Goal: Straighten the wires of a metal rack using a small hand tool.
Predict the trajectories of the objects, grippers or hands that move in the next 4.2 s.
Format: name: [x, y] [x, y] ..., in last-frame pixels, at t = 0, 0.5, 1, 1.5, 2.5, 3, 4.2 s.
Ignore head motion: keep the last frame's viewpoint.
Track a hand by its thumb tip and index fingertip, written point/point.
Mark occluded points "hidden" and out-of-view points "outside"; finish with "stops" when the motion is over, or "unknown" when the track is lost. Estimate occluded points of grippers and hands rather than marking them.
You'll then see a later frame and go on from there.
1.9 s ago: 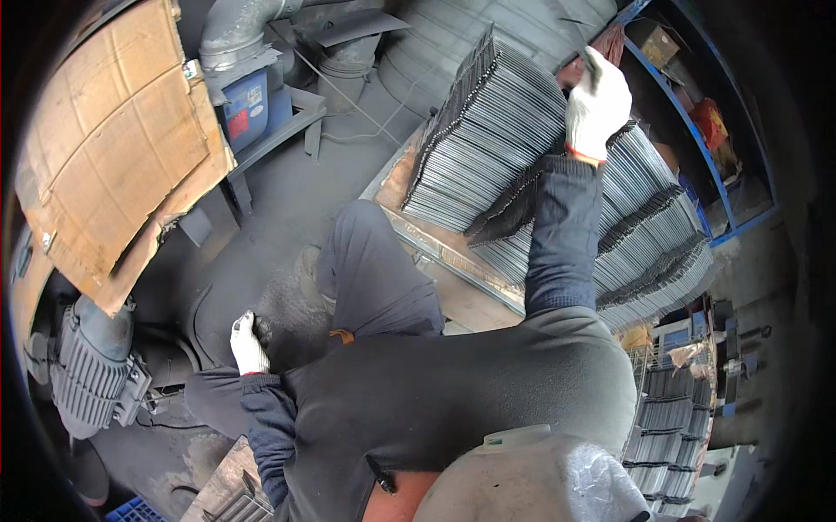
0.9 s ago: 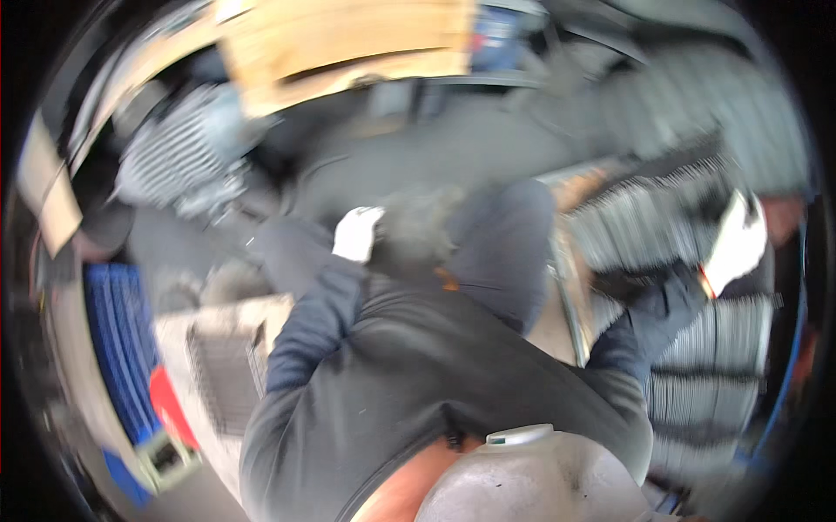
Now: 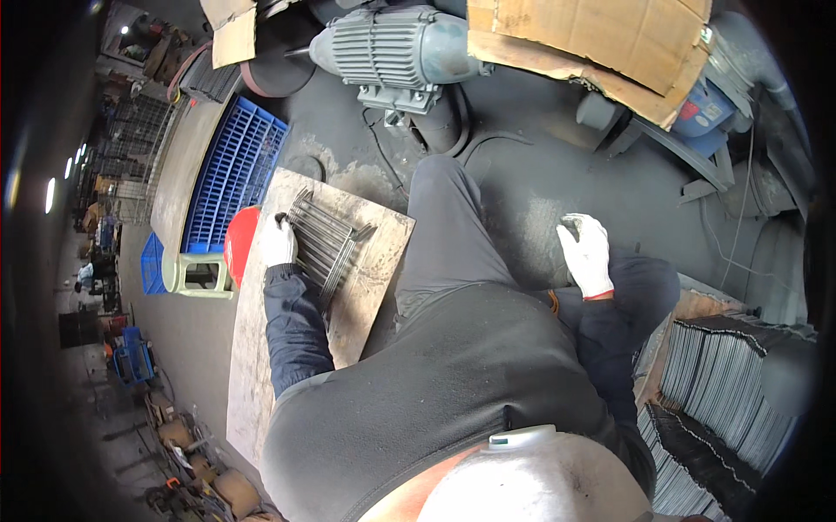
metal wire rack: [317, 245] [371, 216] [591, 169] [582, 140] [587, 138] [599, 153] [602, 162]
left hand: [283, 219]/[282, 216] [321, 177]/[320, 164] [537, 151]/[532, 141] [514, 135]/[510, 143] [521, 141]/[518, 149] [554, 149]/[550, 155] [567, 151]/[566, 156]
right hand: [561, 229]/[568, 221] [504, 210]/[527, 166] [611, 172]/[610, 177] [589, 156]/[589, 165] [596, 159]/[594, 162] [622, 177]/[624, 179] [640, 190]/[638, 185]

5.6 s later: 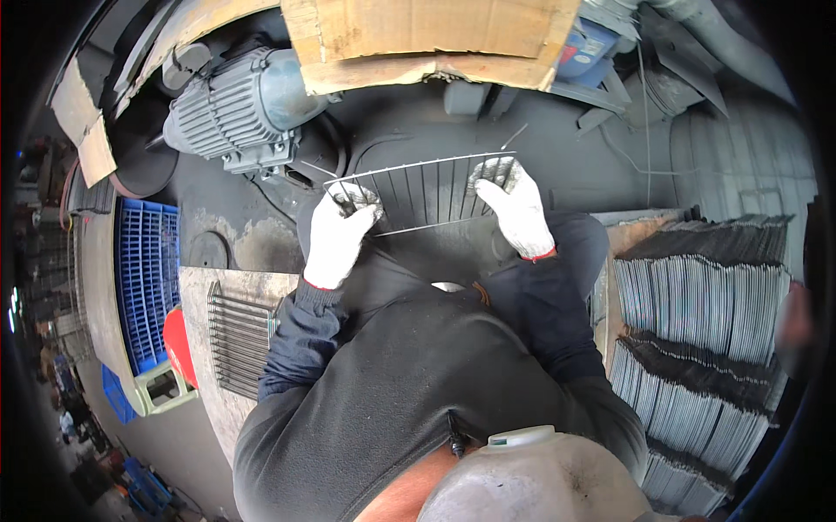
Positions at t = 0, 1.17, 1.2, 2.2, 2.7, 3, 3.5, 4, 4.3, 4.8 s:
metal wire rack: [426, 194] [407, 225] [407, 226] [413, 229] [479, 162] [426, 168] [424, 208] [425, 223] [434, 190] [430, 181]
left hand: [371, 210]/[365, 205] [371, 234]/[365, 225] [371, 233]/[366, 225] [397, 233]/[394, 223] [404, 212]/[374, 185] [374, 196]/[380, 204] [387, 211]/[380, 217] [391, 214]/[384, 219] [394, 201]/[388, 204] [388, 188]/[379, 192]
right hand: [476, 185]/[477, 175] [452, 223]/[444, 188] [451, 224]/[439, 190] [416, 237]/[411, 210] [551, 179]/[553, 168] [494, 189]/[496, 169] [497, 177]/[499, 165] [472, 194]/[471, 195] [479, 157]/[485, 160] [469, 152]/[474, 159]

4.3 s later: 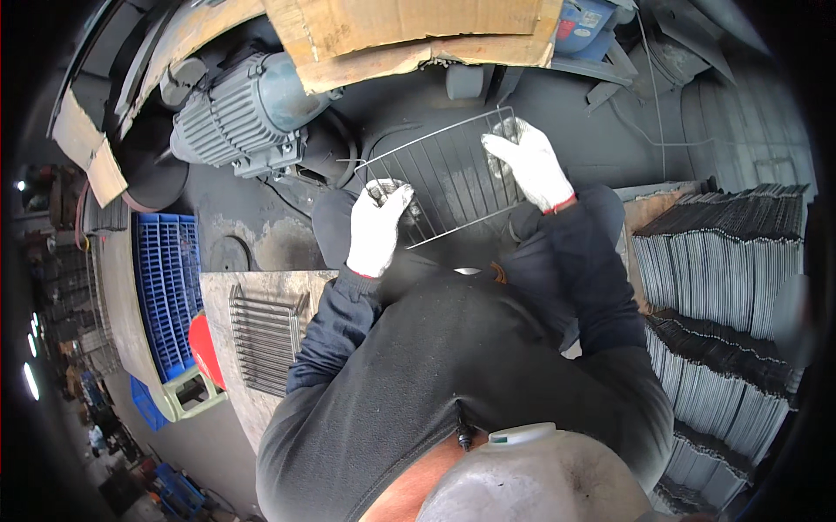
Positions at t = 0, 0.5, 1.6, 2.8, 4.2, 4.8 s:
metal wire rack: [444, 176] [440, 167] [497, 149] [463, 147] [499, 148] [456, 156]
left hand: [405, 191]/[400, 195] [399, 179]/[390, 183] [461, 136]/[451, 143] [427, 138]/[417, 148] [465, 138]/[455, 143] [416, 156]/[411, 158]
right hand: [487, 140]/[493, 143] [476, 136]/[483, 142] [536, 130]/[539, 137] [498, 129]/[504, 130] [536, 130]/[540, 131] [492, 125]/[495, 127]

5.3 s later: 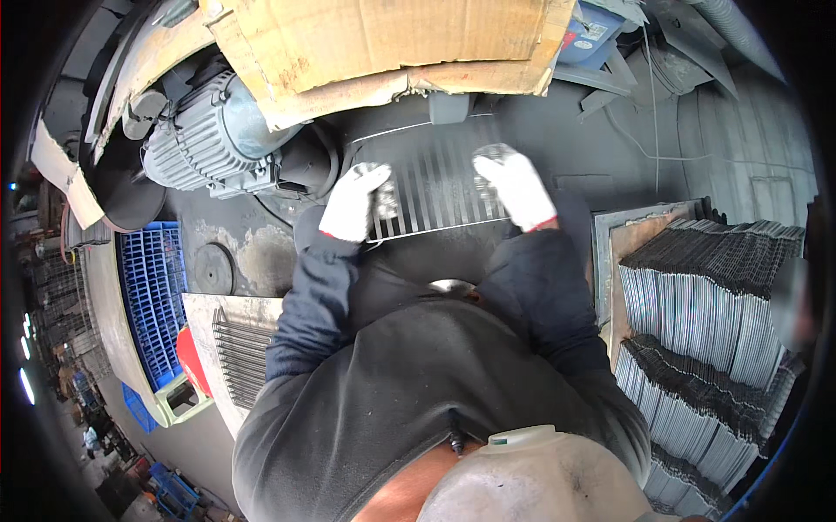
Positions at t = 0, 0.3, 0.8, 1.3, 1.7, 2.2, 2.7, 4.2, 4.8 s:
metal wire rack: [432, 177] [446, 177] [396, 182] [468, 170] [358, 194] [435, 220] [424, 253] [429, 225] [420, 233]
left hand: [388, 167]/[385, 177] [401, 166]/[399, 172] [347, 180]/[345, 185] [422, 153]/[421, 158] [308, 208]/[305, 215] [399, 234]/[389, 235] [381, 263]/[373, 263] [385, 227]/[379, 220] [373, 230]/[369, 230]
right hand: [478, 162]/[476, 162] [493, 166]/[490, 160] [441, 166]/[443, 171] [514, 164]/[515, 155] [398, 180]/[399, 178] [484, 185]/[507, 155] [484, 218]/[491, 193] [479, 190]/[482, 182] [467, 196]/[466, 191]

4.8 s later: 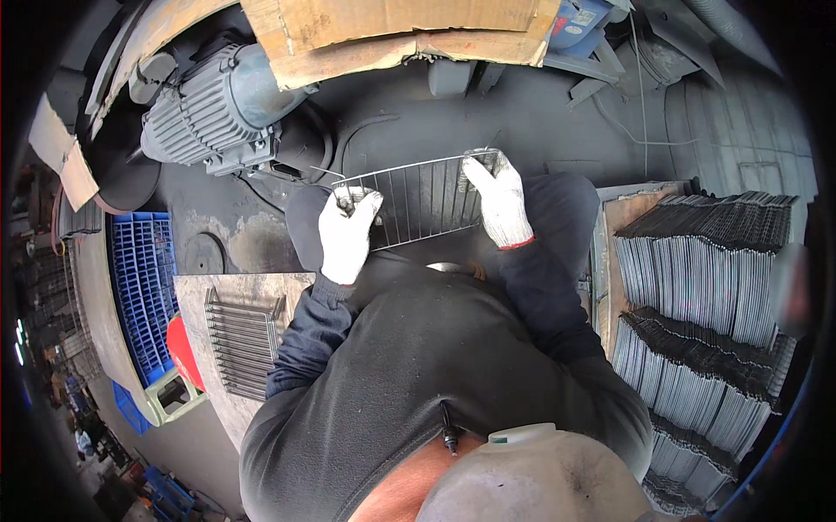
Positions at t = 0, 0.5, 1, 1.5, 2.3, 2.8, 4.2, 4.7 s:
metal wire rack: [421, 200] [422, 204] [422, 202] [428, 199] [428, 198] [440, 199] [439, 206] [453, 170]
left hand: [374, 197]/[370, 197] [378, 201]/[371, 198] [377, 200]/[371, 198] [380, 198]/[380, 190] [380, 197]/[376, 186] [395, 195]/[388, 188] [403, 214]/[405, 220] [408, 172]/[409, 174]
right hand: [466, 164]/[465, 159] [472, 166]/[473, 160] [471, 166]/[470, 159] [479, 166]/[482, 160] [472, 163]/[477, 158] [490, 161]/[495, 158] [497, 174]/[486, 175] [505, 147]/[502, 148]

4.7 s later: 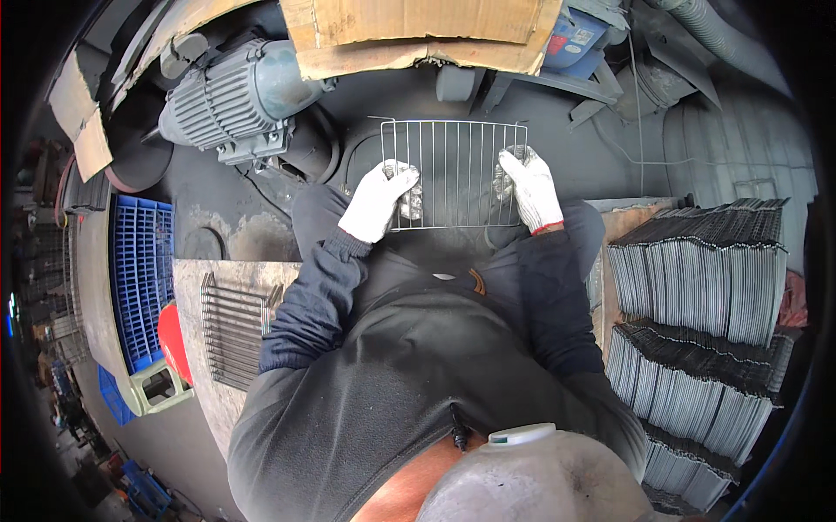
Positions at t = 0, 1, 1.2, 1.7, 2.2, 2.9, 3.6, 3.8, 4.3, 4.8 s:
metal wire rack: [455, 172] [480, 154] [432, 155] [425, 156] [437, 156] [446, 152] [423, 170] [474, 161] [452, 145] [361, 164]
left hand: [412, 171]/[412, 174] [440, 136]/[439, 148] [397, 142]/[397, 149] [388, 144]/[389, 158] [397, 144]/[400, 154] [404, 140]/[405, 148] [379, 153]/[381, 162] [430, 141]/[436, 145] [412, 127]/[422, 130] [306, 155]/[310, 162]
right hand: [504, 153]/[501, 155] [525, 138]/[525, 139] [479, 136]/[482, 135] [469, 136]/[471, 135] [481, 135]/[483, 134] [488, 136]/[492, 134] [470, 152]/[469, 147] [531, 168]/[524, 157] [510, 149]/[507, 144] [410, 161]/[412, 150]

